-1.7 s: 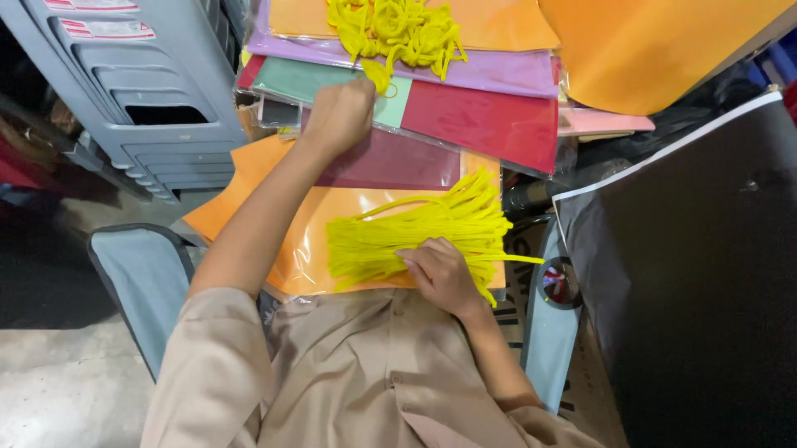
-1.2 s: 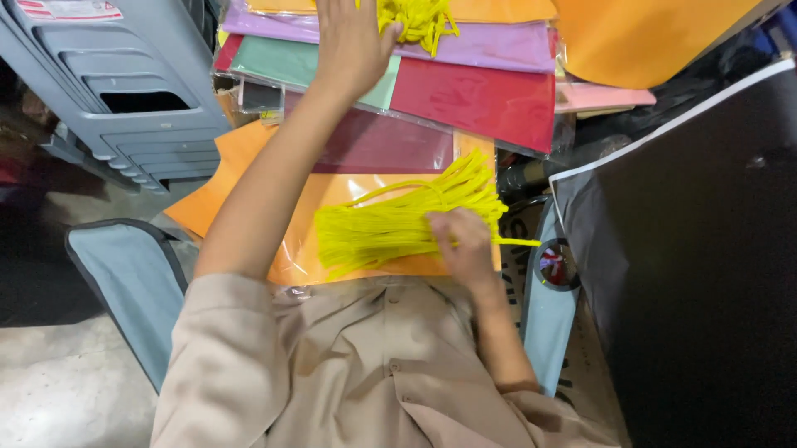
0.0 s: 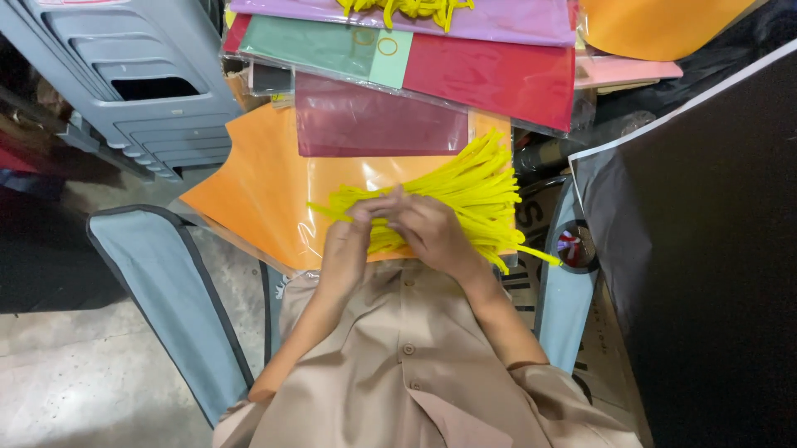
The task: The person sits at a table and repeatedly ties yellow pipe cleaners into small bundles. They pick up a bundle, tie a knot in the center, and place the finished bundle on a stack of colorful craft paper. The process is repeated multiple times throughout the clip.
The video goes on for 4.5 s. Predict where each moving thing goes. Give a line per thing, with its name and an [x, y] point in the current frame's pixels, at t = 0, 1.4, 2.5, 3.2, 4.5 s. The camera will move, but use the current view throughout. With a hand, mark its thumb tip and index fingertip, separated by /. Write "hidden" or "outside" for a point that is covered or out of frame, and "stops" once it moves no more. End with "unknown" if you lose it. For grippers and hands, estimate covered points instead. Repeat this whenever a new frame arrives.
small bunch of yellow pipe cleaners: [345, 215] [299, 265] [353, 246] [356, 251] [338, 237]
left hand: [357, 209]/[387, 190] [221, 223]/[248, 225] [334, 208]/[359, 179] [346, 212]/[383, 205] [293, 183]/[322, 190]
right hand: [390, 219]/[387, 217] [380, 204]/[384, 200] [370, 220]/[365, 227] [360, 227]/[352, 226] [340, 253]/[341, 250]

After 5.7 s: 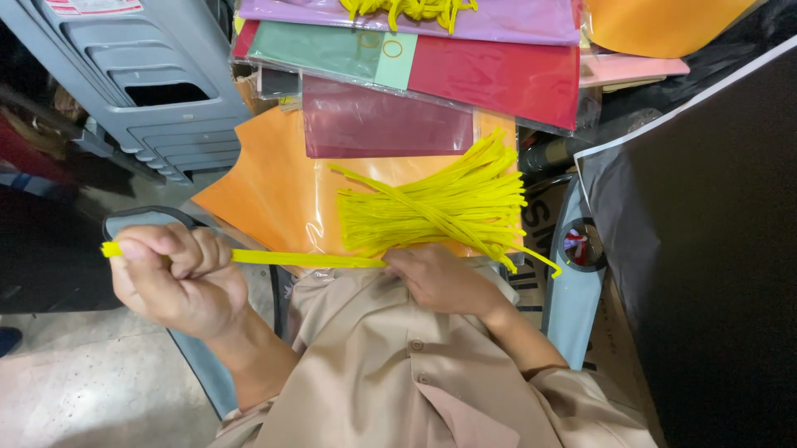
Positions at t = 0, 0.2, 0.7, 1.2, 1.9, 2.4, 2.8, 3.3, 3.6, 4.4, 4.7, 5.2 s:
small bunch of yellow pipe cleaners: [268, 258] [274, 251] [315, 243] [397, 235] [396, 270] [377, 286] [374, 250] [390, 216] [342, 213] [353, 237] [343, 241] [350, 253]
left hand: [132, 244]/[175, 255] [142, 246]/[179, 263] [196, 225]/[224, 241] [327, 193]/[353, 195] [416, 219]/[419, 259] [431, 256]/[423, 288] [405, 243]/[405, 247] [373, 196]/[400, 193] [303, 180]/[344, 177] [332, 214]/[352, 236] [316, 215]/[333, 239] [299, 216]/[319, 242]
right hand: [401, 272]/[391, 270] [421, 264]/[397, 252] [441, 227]/[429, 231] [457, 186]/[452, 191] [424, 213]/[425, 214] [427, 249]/[429, 248] [420, 227]/[434, 226] [405, 238]/[415, 207] [382, 255]/[372, 246] [374, 261]/[376, 264] [372, 260]/[385, 285] [382, 267]/[393, 299]

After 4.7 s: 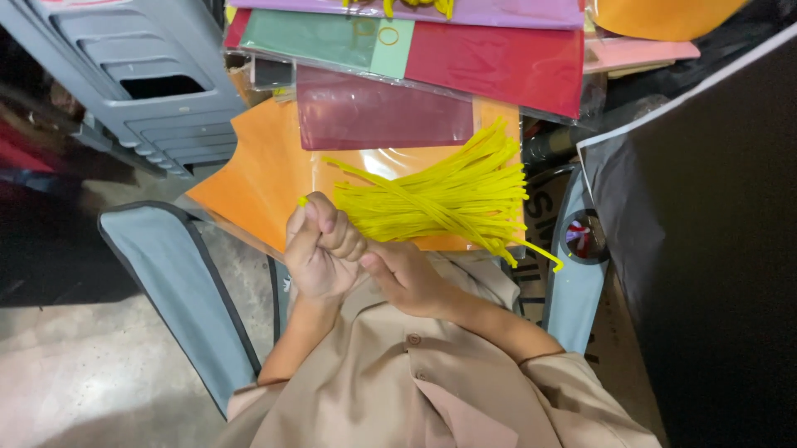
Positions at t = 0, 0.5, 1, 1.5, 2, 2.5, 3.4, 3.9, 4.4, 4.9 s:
small bunch of yellow pipe cleaners: [336, 231] [343, 244] [344, 248] [321, 208] [402, 220] [409, 251] [392, 148] [397, 154] stops
left hand: [308, 205]/[326, 230] [289, 207]/[310, 233] [287, 211]/[315, 236] [308, 196]/[339, 187] [399, 207]/[421, 233] [414, 238]/[411, 273] [394, 154]/[399, 170] [395, 162]/[393, 163] stops
right hand: [367, 250]/[381, 276] [376, 258]/[388, 290] [377, 264]/[381, 292] [405, 235]/[400, 232] [416, 211]/[413, 218] [416, 239]/[407, 226] [404, 149]/[396, 142] [402, 151]/[390, 134] stops

